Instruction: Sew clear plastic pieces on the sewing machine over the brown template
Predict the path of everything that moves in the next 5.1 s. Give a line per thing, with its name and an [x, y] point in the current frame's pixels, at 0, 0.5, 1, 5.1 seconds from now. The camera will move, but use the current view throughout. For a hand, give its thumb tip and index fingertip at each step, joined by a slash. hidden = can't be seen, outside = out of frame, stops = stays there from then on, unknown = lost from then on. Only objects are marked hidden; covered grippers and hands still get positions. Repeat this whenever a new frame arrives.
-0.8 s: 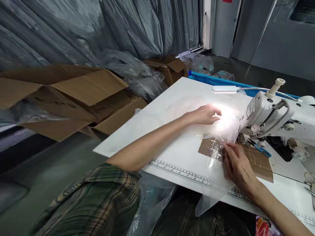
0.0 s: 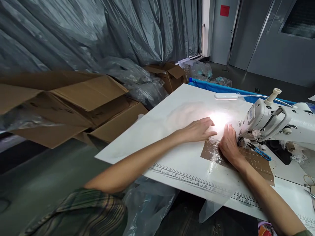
translucent plastic piece: [218, 139] [217, 139] [223, 124] [230, 128]
left hand: [214, 130]/[211, 130] [215, 129]/[213, 132] [214, 119]/[217, 121] [233, 146]/[231, 144]
right hand: [223, 140]/[225, 124] [223, 140]/[224, 124] [255, 177]/[249, 167] [244, 160]/[240, 151]

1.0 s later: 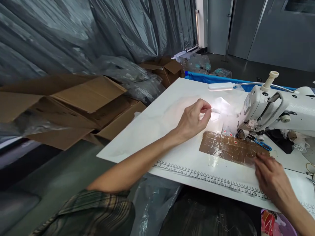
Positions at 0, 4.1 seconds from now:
translucent plastic piece: [219, 117] [228, 121]
left hand: [209, 112]/[212, 113] [231, 138]/[230, 137]
right hand: [255, 168]/[249, 158] [243, 152]/[239, 143]

